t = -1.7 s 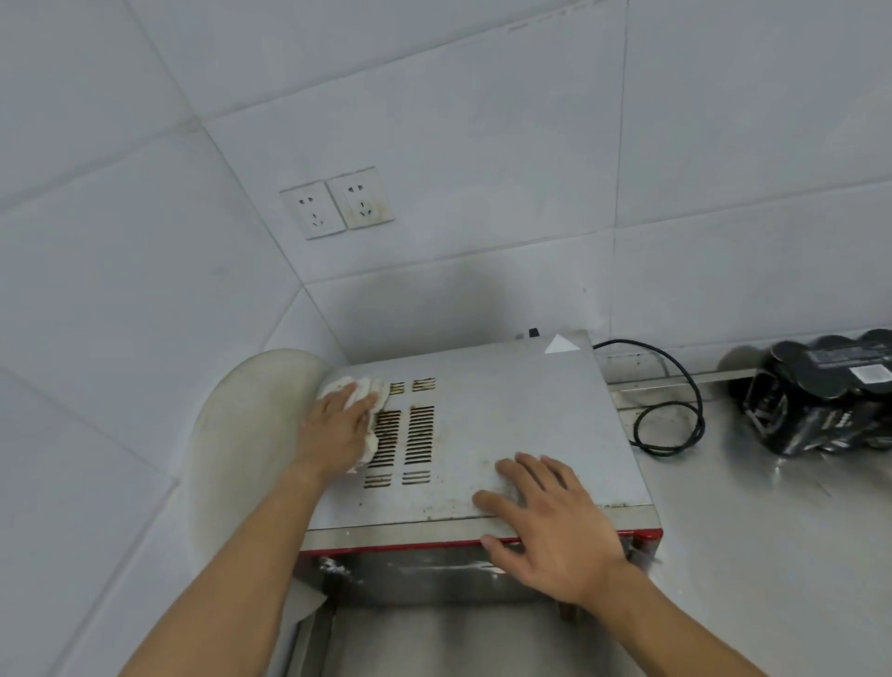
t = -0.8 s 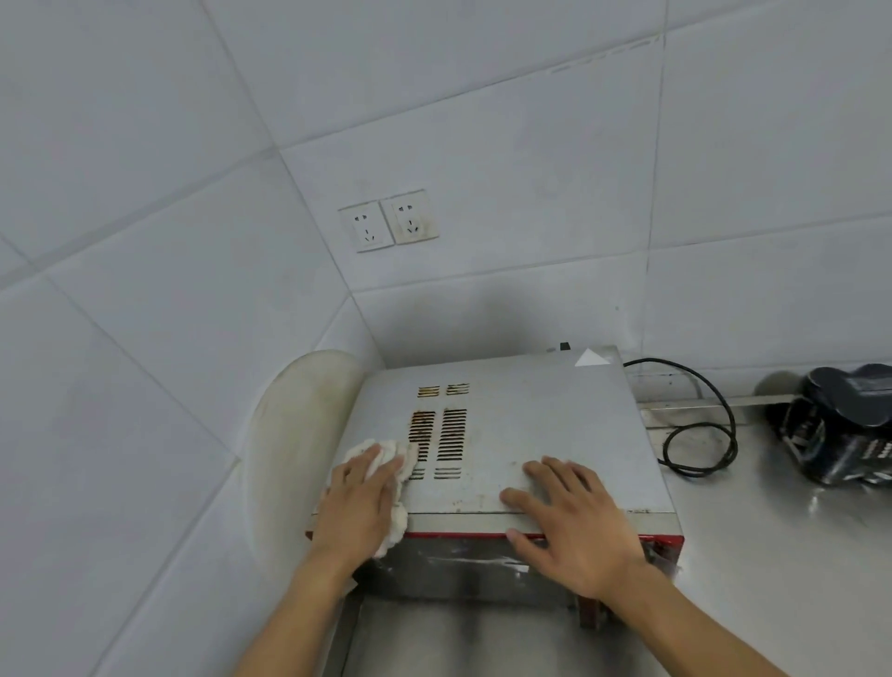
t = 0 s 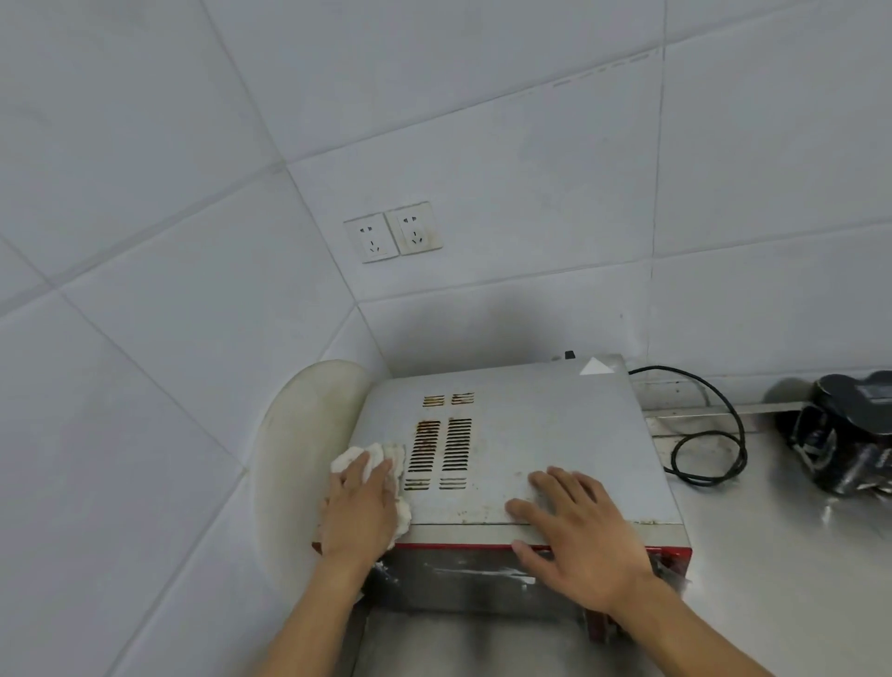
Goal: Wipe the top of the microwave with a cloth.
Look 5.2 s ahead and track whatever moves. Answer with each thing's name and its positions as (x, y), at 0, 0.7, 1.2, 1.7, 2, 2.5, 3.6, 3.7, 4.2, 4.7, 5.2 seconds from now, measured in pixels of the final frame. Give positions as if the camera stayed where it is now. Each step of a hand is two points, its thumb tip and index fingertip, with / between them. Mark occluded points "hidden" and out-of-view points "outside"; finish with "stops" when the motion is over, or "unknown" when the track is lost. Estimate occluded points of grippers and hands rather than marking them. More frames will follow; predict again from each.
white cleaning cloth: (375, 482) (456, 540) (516, 509) (548, 525) (543, 508) (540, 498) (531, 506) (530, 494) (533, 486) (526, 486) (507, 467)
left hand: (390, 479)/(391, 455) (427, 530)/(435, 486) (432, 537)/(441, 486) (432, 535)/(437, 487) (427, 535)/(435, 487) (428, 535)/(436, 487) (433, 533)/(436, 486) (432, 532)/(437, 485) (432, 531)/(434, 484) (431, 530)/(435, 485) (437, 524)/(436, 484)
right hand: (518, 543)/(518, 516) (457, 568)/(454, 511) (508, 567)/(489, 502) (521, 514)/(511, 477) (505, 496)/(496, 460) (518, 491)/(499, 452) (522, 537)/(517, 494) (520, 502)/(513, 475) (525, 497)/(503, 483) (522, 496)/(501, 479) (507, 474)/(485, 460)

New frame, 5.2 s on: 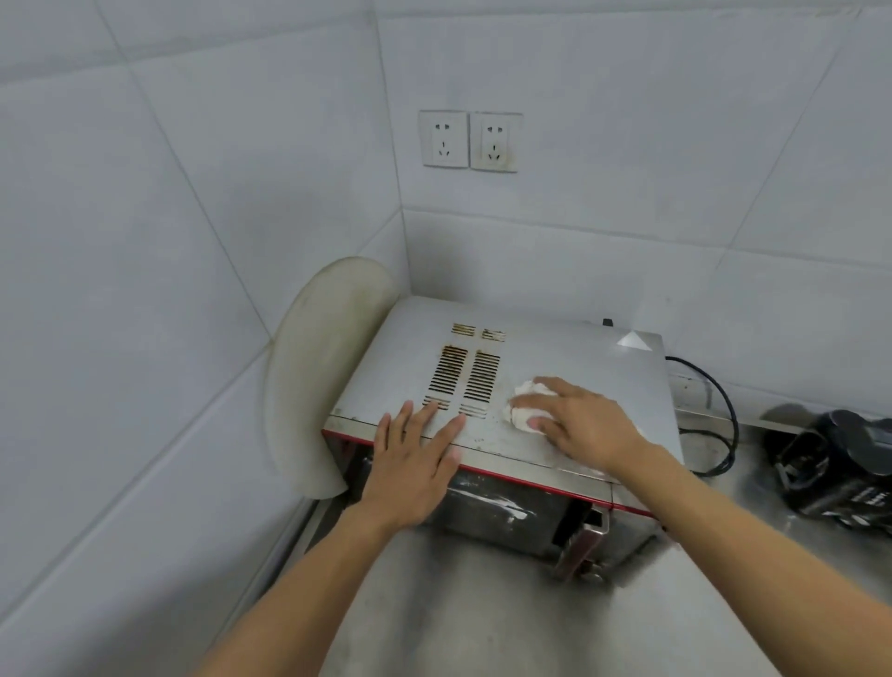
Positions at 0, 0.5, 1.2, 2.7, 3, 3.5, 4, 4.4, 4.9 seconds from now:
white cleaning cloth: (532, 410) (520, 413) (539, 433) (558, 428) (553, 421) (582, 434) (585, 450) (592, 462) (592, 459)
right hand: (530, 417)/(511, 399) (518, 421)/(495, 409) (499, 446)/(489, 428) (533, 438)/(520, 422) (517, 421)/(504, 404) (551, 432)/(542, 411) (565, 452)/(549, 433) (571, 468)/(555, 447) (576, 455)/(562, 432)

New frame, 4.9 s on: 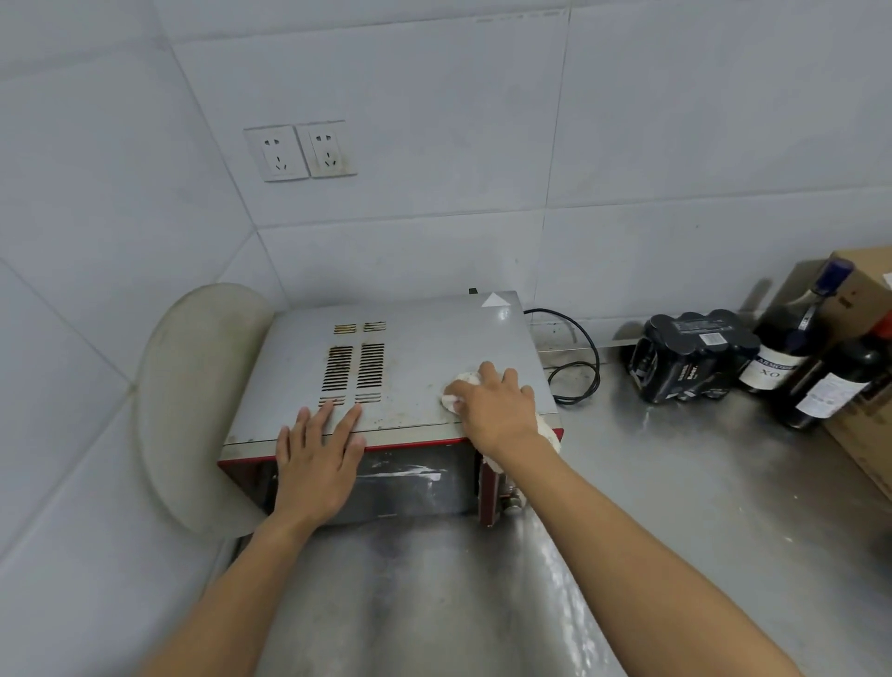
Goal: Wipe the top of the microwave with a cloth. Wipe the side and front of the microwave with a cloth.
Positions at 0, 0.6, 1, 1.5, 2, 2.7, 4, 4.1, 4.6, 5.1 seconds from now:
white cleaning cloth: (478, 403) (486, 415) (580, 522) (552, 462) (545, 464) (548, 466) (540, 461) (541, 459) (540, 451) (546, 470)
left hand: (356, 435)/(351, 402) (355, 436)/(352, 405) (497, 471)/(516, 418) (508, 472)/(548, 417) (504, 469)/(543, 415) (506, 468)/(546, 430) (504, 466)/(540, 422) (504, 466)/(539, 422) (502, 466)/(537, 421) (501, 465)/(537, 438)
right hand: (463, 404)/(449, 389) (469, 415)/(458, 401) (571, 513)/(571, 484) (523, 464)/(534, 439) (521, 466)/(531, 445) (528, 468)/(535, 449) (523, 464)/(517, 454) (525, 463)/(516, 452) (516, 456)/(514, 442) (532, 474)/(526, 462)

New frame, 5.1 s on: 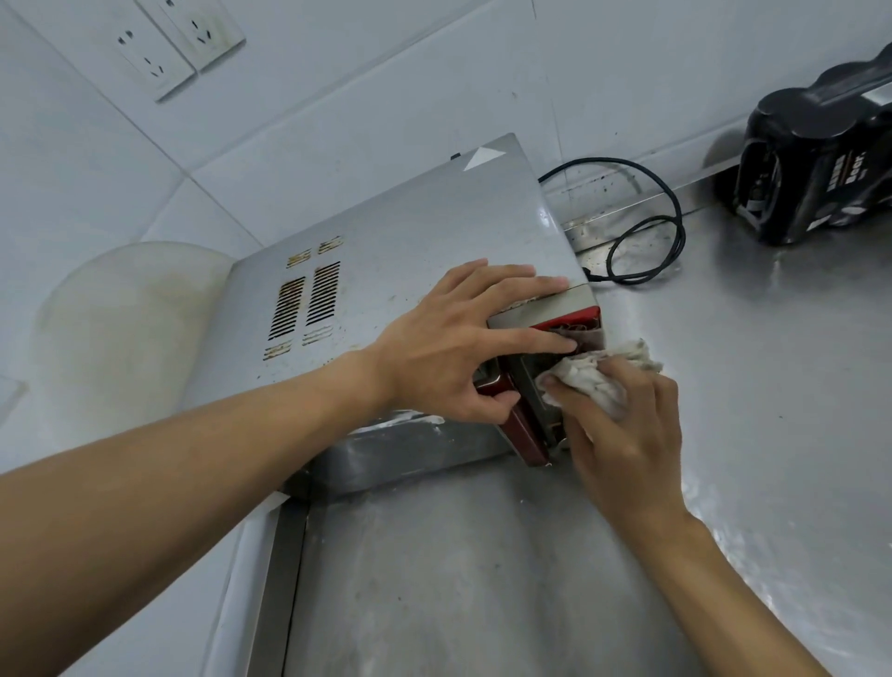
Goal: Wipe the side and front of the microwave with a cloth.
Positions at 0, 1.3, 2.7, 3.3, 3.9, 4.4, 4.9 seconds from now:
white cleaning cloth: (594, 380) (642, 368) (604, 442) (601, 441) (578, 450) stops
left hand: (513, 387)/(563, 333) (516, 384)/(567, 314) stops
right hand: (574, 390)/(559, 374) (615, 378)/(612, 353) (589, 458)/(579, 431) (590, 459)/(578, 426) (571, 489)/(555, 452) (591, 486)/(567, 447) (595, 490)/(567, 443)

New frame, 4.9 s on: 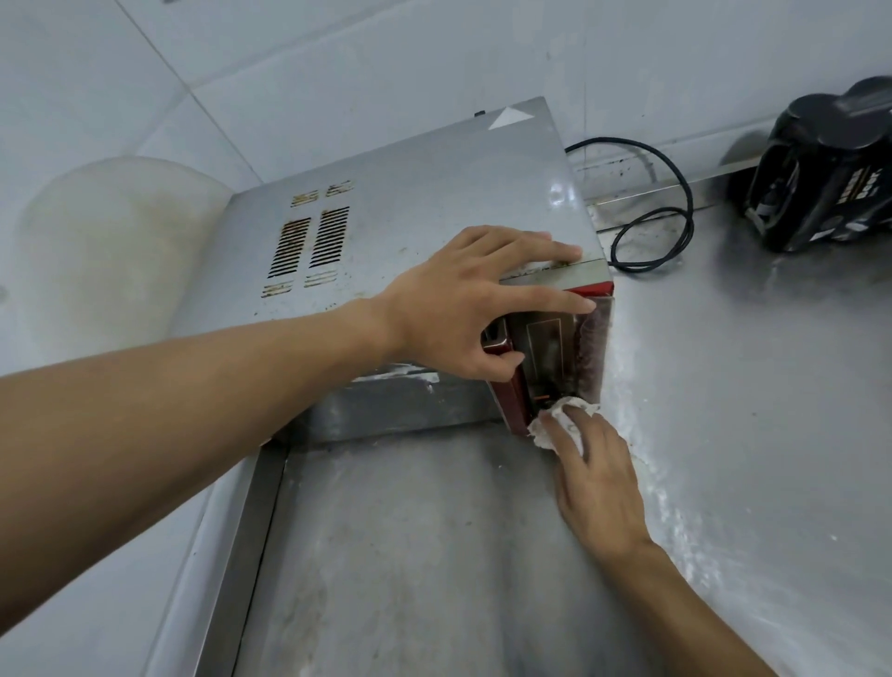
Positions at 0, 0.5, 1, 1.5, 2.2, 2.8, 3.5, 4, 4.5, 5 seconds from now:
right hand: (572, 462)/(554, 415) (566, 469)/(556, 421) (568, 466)/(560, 422) (566, 470)/(552, 429) (547, 442)/(539, 411) (561, 458)/(546, 417) (560, 461)/(541, 427) (564, 460)/(544, 421) (553, 454)/(541, 424) (541, 452)/(538, 425)

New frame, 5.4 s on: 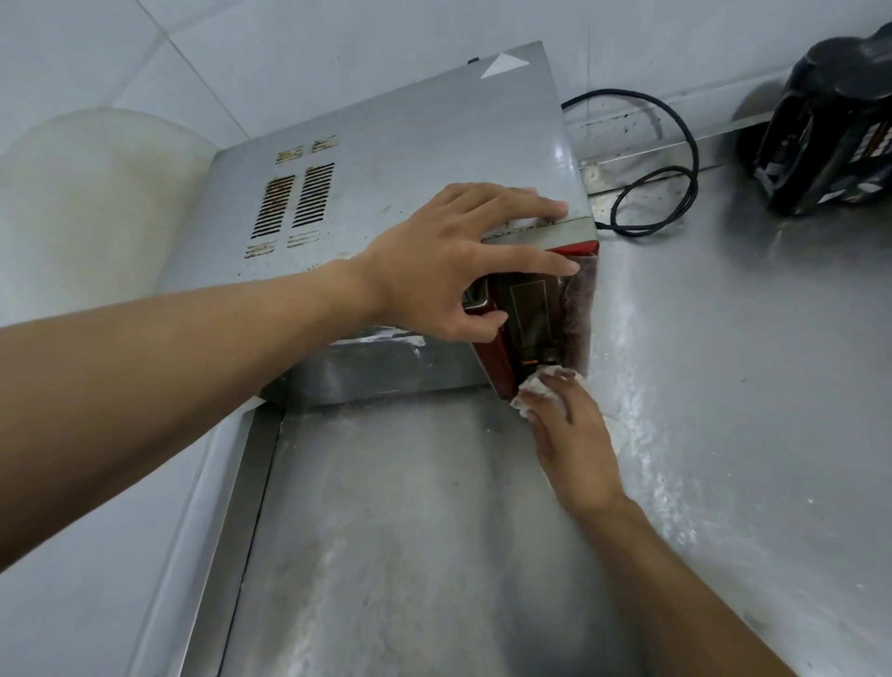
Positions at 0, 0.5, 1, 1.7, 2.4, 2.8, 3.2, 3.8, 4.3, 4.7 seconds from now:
white cleaning cloth: (545, 392) (547, 394) (544, 397) (538, 402) (540, 402) (539, 401) (538, 402) (543, 400) (530, 413) (537, 403)
right hand: (531, 408)/(522, 391) (534, 414)/(528, 392) (529, 412)/(524, 391) (524, 417)/(548, 381) (528, 421)/(540, 386) (528, 419)/(539, 387) (529, 426)/(537, 395) (537, 418)/(553, 388) (528, 433)/(532, 400) (531, 412)/(541, 378)

